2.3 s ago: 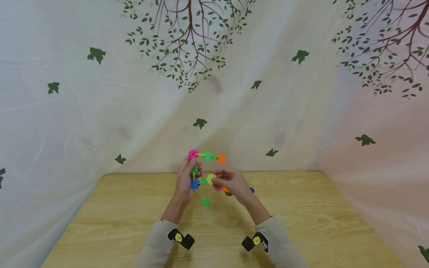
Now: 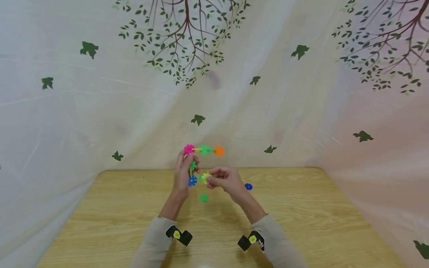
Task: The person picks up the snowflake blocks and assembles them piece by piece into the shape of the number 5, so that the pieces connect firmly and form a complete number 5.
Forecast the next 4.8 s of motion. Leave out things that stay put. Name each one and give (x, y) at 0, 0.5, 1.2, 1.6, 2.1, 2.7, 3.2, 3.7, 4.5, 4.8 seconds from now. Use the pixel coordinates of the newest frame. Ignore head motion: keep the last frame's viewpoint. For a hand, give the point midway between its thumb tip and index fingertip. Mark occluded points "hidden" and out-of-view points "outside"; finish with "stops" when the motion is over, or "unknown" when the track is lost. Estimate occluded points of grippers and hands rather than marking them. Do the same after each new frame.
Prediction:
multicolored snowflake block assembly: (194, 165) (197, 169) (199, 199) (196, 202) (196, 203) (202, 201) (196, 200) (187, 201) (190, 200) (193, 198)
yellow snowflake block: (206, 178) (213, 175) (211, 192) (208, 195) (208, 193) (211, 188) (208, 188) (199, 191) (203, 190) (206, 187)
green snowflake block: (204, 198) (204, 198) (204, 198) (204, 198) (204, 198) (204, 198) (204, 198) (204, 198) (211, 196) (216, 186)
left hand: (193, 152) (193, 159) (188, 198) (185, 202) (193, 174) (212, 187) (206, 188) (199, 190) (204, 188) (206, 185)
right hand: (207, 177) (215, 172) (212, 190) (210, 193) (209, 191) (212, 185) (213, 186) (205, 196) (212, 194) (217, 185)

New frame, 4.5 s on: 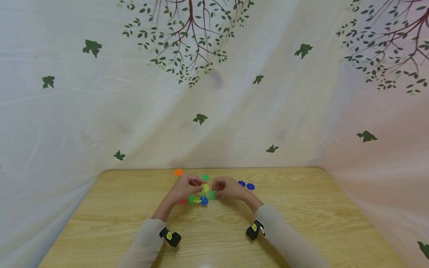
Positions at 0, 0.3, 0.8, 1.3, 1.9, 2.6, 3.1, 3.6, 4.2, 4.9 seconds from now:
green snowflake block: (212, 195) (218, 185) (218, 179) (217, 181) (216, 182) (216, 182) (215, 182) stops
right hand: (214, 193) (219, 184) (219, 179) (217, 181) (217, 182) (217, 180) (216, 182) (229, 182) (245, 196) (244, 197)

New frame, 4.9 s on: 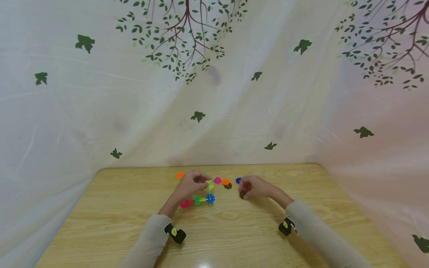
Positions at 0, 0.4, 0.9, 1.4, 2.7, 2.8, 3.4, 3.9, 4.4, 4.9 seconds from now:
brown snowflake block: (243, 194) (233, 188) (222, 173) (220, 174) (217, 177) (217, 177) (217, 176) (215, 179) stops
right hand: (243, 195) (234, 187) (222, 171) (220, 172) (217, 175) (216, 175) (216, 174) (215, 176) (214, 176) (219, 172)

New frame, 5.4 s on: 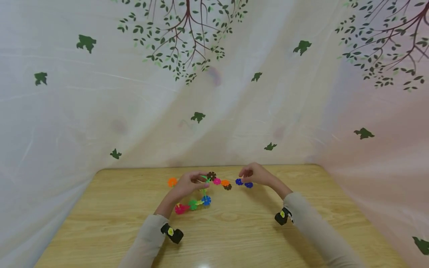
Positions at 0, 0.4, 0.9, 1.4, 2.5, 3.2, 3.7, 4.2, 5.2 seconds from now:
dark blue snowflake block: (249, 185) (248, 184) (249, 184) (245, 182) (220, 174) (218, 174) (217, 177) stops
right hand: (241, 179) (248, 184) (248, 184) (245, 182) (221, 175) (218, 176) (218, 177) stops

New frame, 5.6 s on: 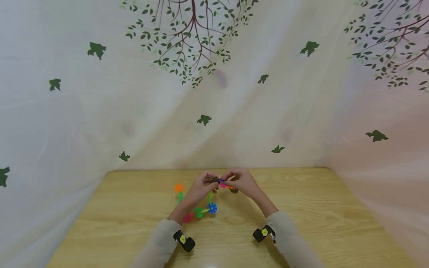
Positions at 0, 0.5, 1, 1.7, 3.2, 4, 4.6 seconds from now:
orange snowflake block: (231, 187) (231, 187) (232, 185) (232, 185) (227, 175) stops
right hand: (222, 181) (232, 179) (232, 185) (232, 183) (228, 174) stops

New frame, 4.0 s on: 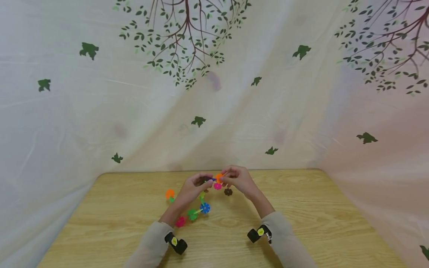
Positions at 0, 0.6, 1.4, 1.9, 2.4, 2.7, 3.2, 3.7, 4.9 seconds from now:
multicolored snowflake block assembly: (194, 211) (195, 212) (195, 214) (202, 208) (202, 206) (202, 207) (201, 206) (200, 207) (201, 210)
orange snowflake block: (219, 177) (219, 178) (217, 178) (209, 172) (206, 170) (205, 170) (204, 170) (202, 171) (202, 173)
brown snowflake block: (229, 192) (229, 192) (229, 192) (229, 192) (227, 191) (227, 190) (227, 189) (227, 191) (216, 174)
left hand: (214, 179) (215, 180) (215, 180) (207, 173) (205, 171) stops
right hand: (221, 177) (221, 177) (218, 178) (223, 177) (227, 188) (227, 191) (228, 190) (228, 190) (217, 174)

